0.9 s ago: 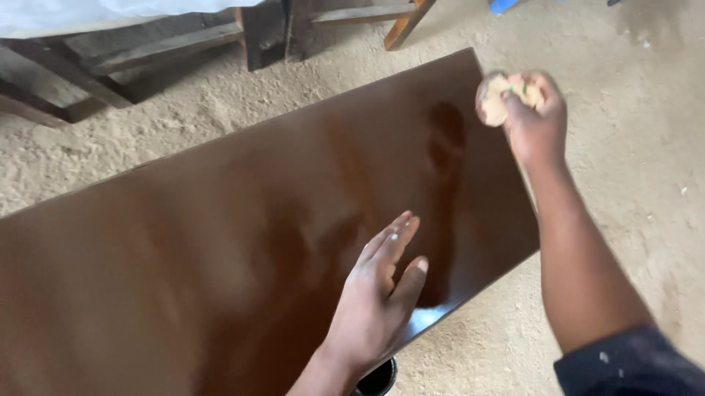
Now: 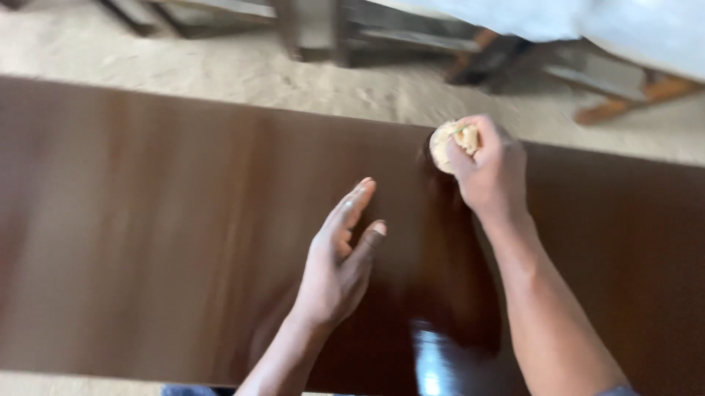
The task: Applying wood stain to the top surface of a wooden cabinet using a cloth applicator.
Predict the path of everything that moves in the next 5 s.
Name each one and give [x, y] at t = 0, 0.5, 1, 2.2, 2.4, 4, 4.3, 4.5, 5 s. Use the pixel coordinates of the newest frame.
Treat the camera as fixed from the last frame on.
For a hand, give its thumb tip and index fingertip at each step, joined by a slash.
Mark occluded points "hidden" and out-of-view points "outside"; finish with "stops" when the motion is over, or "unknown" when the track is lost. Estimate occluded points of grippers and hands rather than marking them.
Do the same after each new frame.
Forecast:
stained beige cloth applicator pad: [452, 144] [27, 106] outside [281, 150] [559, 198] outside outside outside outside
left hand: [380, 228]/[371, 186] outside outside [88, 204]/[128, 167] [380, 239]/[403, 210] unknown
right hand: [456, 144]/[461, 133] [25, 104]/[30, 92] outside [287, 136]/[291, 127] [572, 196]/[576, 187] outside outside outside outside

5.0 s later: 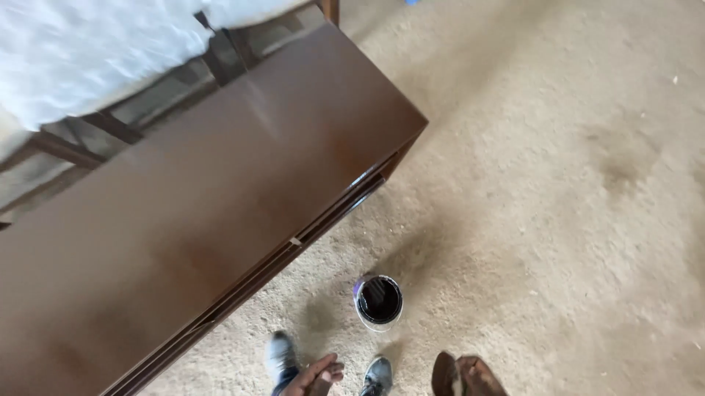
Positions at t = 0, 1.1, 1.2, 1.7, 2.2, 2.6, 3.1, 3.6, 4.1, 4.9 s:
stained beige cloth applicator pad: [446, 375] [447, 123] [437, 113] [379, 54] [348, 31] [409, 108] [510, 193] [652, 312] outside [528, 374]
left hand: [326, 374]/[333, 356] [409, 129]/[405, 131] [426, 100]/[419, 107] [426, 53]/[418, 63] [419, 64]/[409, 76] [441, 93]/[429, 96] [526, 245]/[504, 232] outside outside outside
right hand: [475, 358]/[466, 352] [448, 121]/[456, 123] [439, 110]/[447, 112] [383, 49]/[388, 46] [349, 33]/[353, 34] [411, 116]/[412, 110] [515, 193]/[508, 190] [672, 300]/[669, 297] outside [535, 363]/[524, 358]

